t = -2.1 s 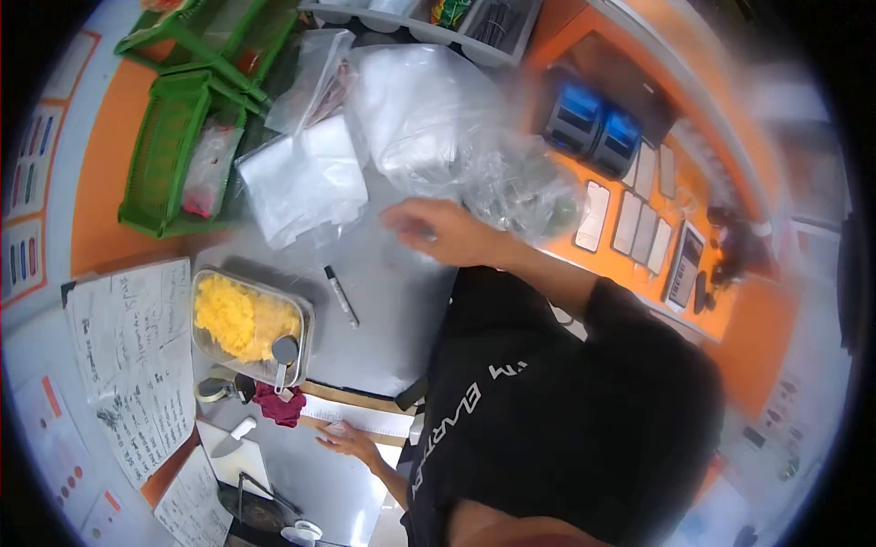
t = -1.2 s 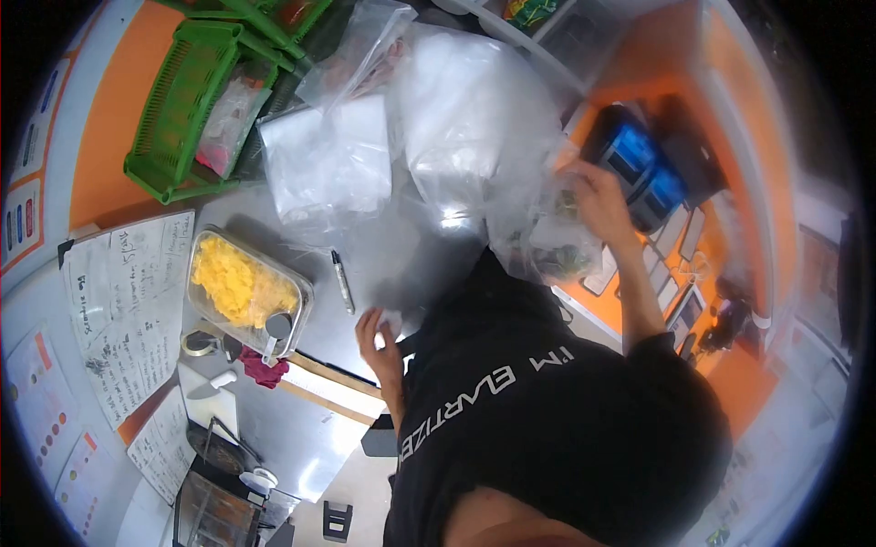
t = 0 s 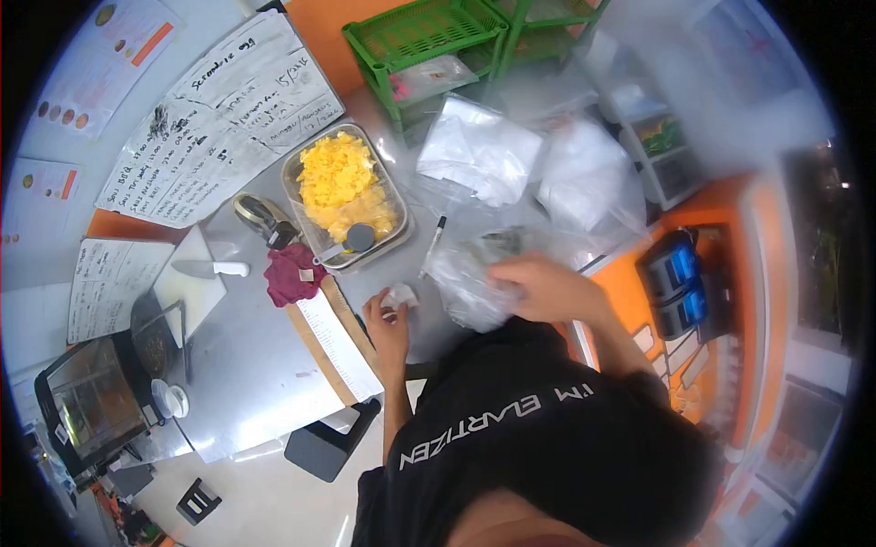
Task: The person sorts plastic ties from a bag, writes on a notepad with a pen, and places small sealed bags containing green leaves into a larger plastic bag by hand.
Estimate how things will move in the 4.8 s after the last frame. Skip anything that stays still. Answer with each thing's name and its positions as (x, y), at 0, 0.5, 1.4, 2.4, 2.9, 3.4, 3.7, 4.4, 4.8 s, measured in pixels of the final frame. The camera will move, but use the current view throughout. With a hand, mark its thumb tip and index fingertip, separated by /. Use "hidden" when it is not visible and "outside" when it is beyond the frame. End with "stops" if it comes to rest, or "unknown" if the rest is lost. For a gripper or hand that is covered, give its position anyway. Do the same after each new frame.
crumpled white paper: (401, 297) (387, 283) stops
clear bag of white tie bundles: (431, 77) (431, 77) (460, 246) (440, 320) (397, 299) (398, 300) (403, 303) (386, 334) (402, 281)
flat pack of white plastic bags: (479, 150) (479, 150) (479, 150) (485, 179) (485, 179) (486, 156) stops
bunch of loose plastic ties: hidden hidden hidden (454, 113) (447, 111) (430, 173) (416, 182) hidden hidden
left hand: (407, 307)/(389, 289) (401, 320)/(387, 300) (377, 249)/(427, 241) (399, 320)/(408, 313) (372, 299)/(384, 275) (371, 306)/(380, 276) (374, 308)/(384, 279) (364, 327)/(377, 306) (351, 300)/(370, 277)
right hand: (513, 302)/(500, 289) (450, 130)/(453, 116) (507, 203)/(491, 203) (476, 123)/(481, 113) (459, 124)/(464, 121) (425, 196)/(431, 184) (418, 198)/(416, 170) (454, 161)/(445, 152) (439, 239)/(408, 235)

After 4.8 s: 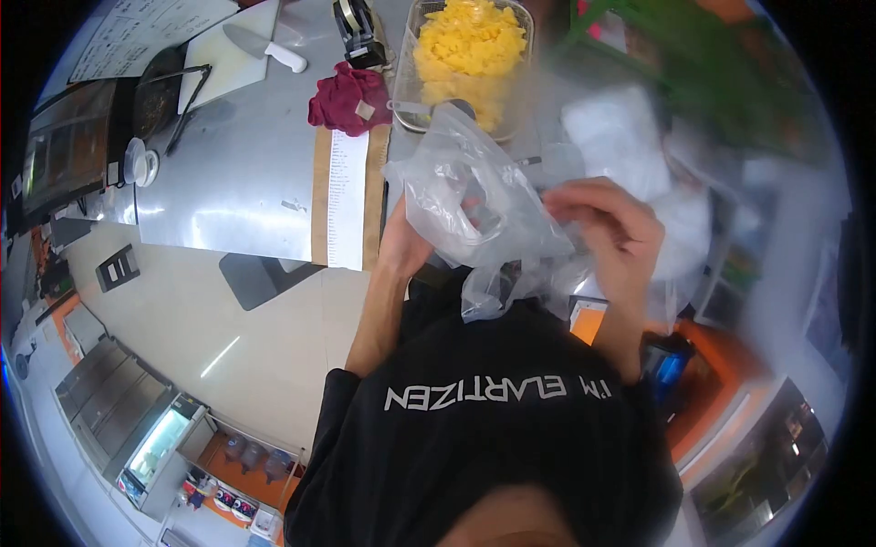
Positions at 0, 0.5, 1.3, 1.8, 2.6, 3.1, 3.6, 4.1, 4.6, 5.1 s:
clear bag of white tie bundles: (472, 194) (447, 234) (445, 258) (448, 250) (453, 250) (450, 252) (452, 250) (455, 262) (453, 262) (452, 252)
left hand: (410, 177)/(444, 166) (407, 197)/(442, 189) (421, 237)/(438, 230) (420, 227)/(441, 221) (425, 231)/(445, 221) (420, 233)/(443, 223) (420, 226)/(442, 224) (427, 252)/(442, 243) (424, 249)/(436, 239) (423, 234)/(434, 221)
right hand: (578, 212)/(559, 183) (518, 238)/(502, 222) (480, 281)/(457, 268) (484, 282)/(453, 270) (493, 284)/(465, 273) (479, 283)/(459, 271) (484, 286)/(484, 282) (496, 306)/(500, 309) (493, 304)/(492, 303) (486, 293)/(479, 285)

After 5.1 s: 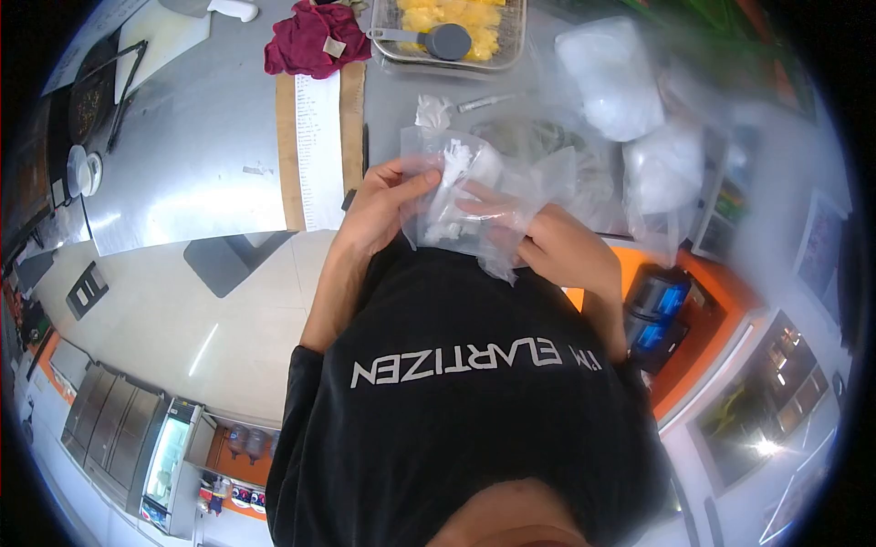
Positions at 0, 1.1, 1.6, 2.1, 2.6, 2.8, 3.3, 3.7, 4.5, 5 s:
clear bag of white tie bundles: (465, 194) (473, 188) (477, 186) (480, 177) (446, 151) (447, 143) (528, 123) (668, 67) (658, 19) outside
flat pack of white plastic bags: (609, 79) (609, 79) (609, 79) (609, 79) (609, 79) (609, 79) (609, 79) (609, 78) (608, 75) (643, 91)
left hand: (432, 175)/(440, 160) (466, 211)/(460, 179) (461, 199)/(460, 178) (460, 179)/(456, 169) (410, 165)/(410, 148) (405, 158)/(408, 127) (506, 132)/(500, 116) (534, 88)/(536, 94) (525, 111)/(534, 86) (536, 118)/(542, 103)
right hand: (509, 237)/(498, 229) (515, 229)/(492, 216) (513, 224)/(498, 214) (528, 198)/(509, 157) (578, 88)/(575, 77) (571, 75)/(558, 54) (550, 153)/(555, 103) (677, 111)/(671, 99) (580, 83)/(591, 58) (639, 110)/(674, 87)

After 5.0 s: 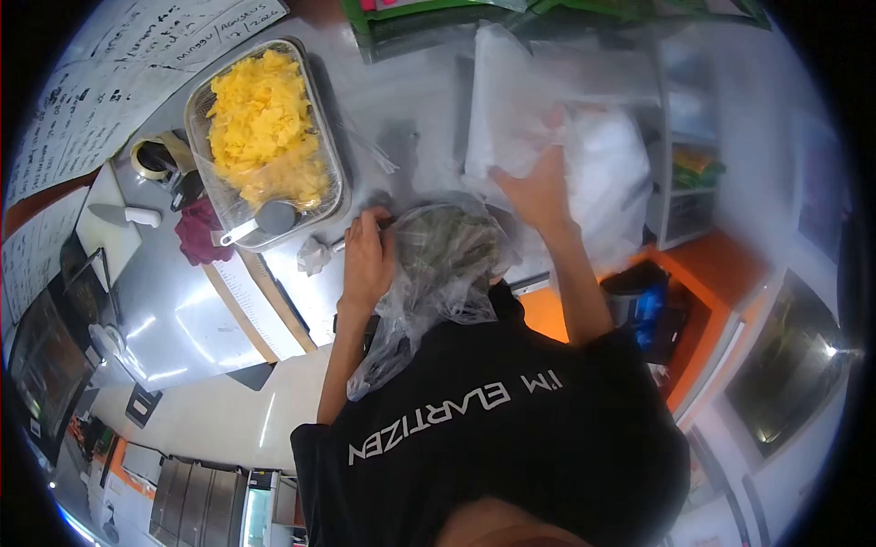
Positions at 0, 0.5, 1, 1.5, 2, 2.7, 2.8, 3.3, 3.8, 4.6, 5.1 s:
flat pack of white plastic bags: (520, 107) (483, 123) stops
bunch of loose plastic ties: (374, 150) (363, 152) (371, 162) (389, 196) (338, 266) (253, 393) (243, 398) (267, 438) (249, 441) (238, 431) (236, 428)
left hand: (387, 234)/(387, 216) (382, 223)/(383, 205) (382, 237)/(387, 220) (372, 195)/(396, 182) (328, 228)/(351, 203) (253, 366)/(269, 332) (246, 376)/(258, 343) (279, 425)/(296, 406) (263, 420)/(278, 413) (258, 411)/(273, 409) (255, 408)/(271, 405)
right hand: (493, 167)/(532, 103) (372, 182)/(373, 160) (377, 166)/(378, 159) (401, 192)/(398, 186) (408, 284)/(402, 250) (326, 380)/(315, 366) (315, 386)/(306, 373) (267, 404)/(264, 389) (259, 416)/(256, 410) (252, 410)/(246, 402) (251, 407)/(245, 399)

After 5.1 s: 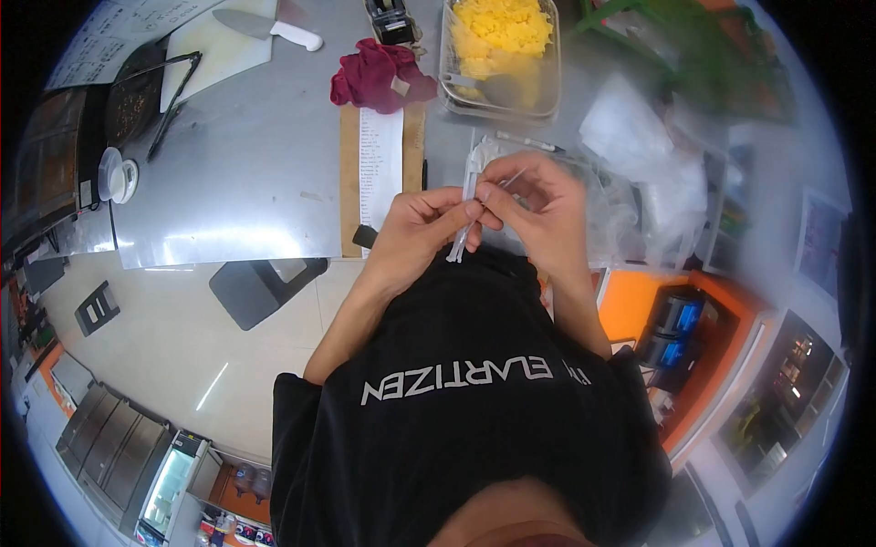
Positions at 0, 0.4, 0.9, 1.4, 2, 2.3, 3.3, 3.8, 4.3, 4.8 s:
bunch of loose plastic ties: (468, 198) (473, 198) (471, 196) (471, 196) (468, 194) (471, 198) (474, 195) (478, 197) (481, 199) (486, 201)

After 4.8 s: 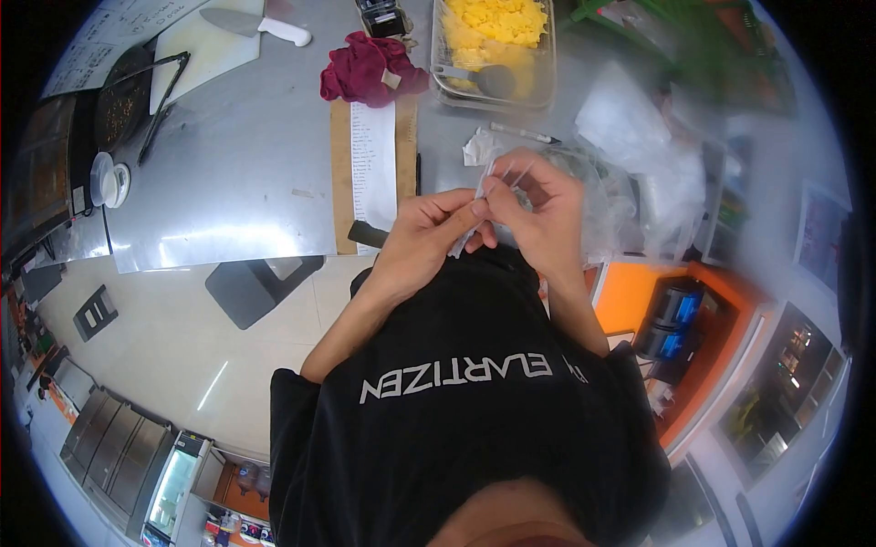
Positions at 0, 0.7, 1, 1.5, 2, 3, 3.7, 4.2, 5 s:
bunch of loose plastic ties: (480, 197) (482, 196) (481, 202) (547, 184) hidden hidden hidden hidden hidden
paper list on brown backing: (372, 171) (372, 171) (372, 171) (372, 171) (372, 171) (379, 171) (352, 181) (350, 176) (341, 167)
black pen: (418, 174) (418, 174) (418, 174) (418, 174) (418, 174) (418, 174) (447, 188) (355, 173) (360, 179)
left hand: (482, 202)/(499, 219) (483, 205)/(496, 224) (475, 210)/(489, 220) (531, 163)/(543, 179) (581, 68)/(572, 54) (346, 178)/(337, 154) (338, 202)/(325, 173) (346, 203)/(328, 175) (351, 206)/(334, 180)
right hand: (487, 185)/(490, 179) (480, 192)/(487, 177) (481, 168)/(477, 147) (590, 167)/(602, 116) (580, 145)/(577, 139) (452, 226)/(437, 207) (471, 204)/(463, 188) (357, 172)/(372, 173) (357, 181)/(355, 169)

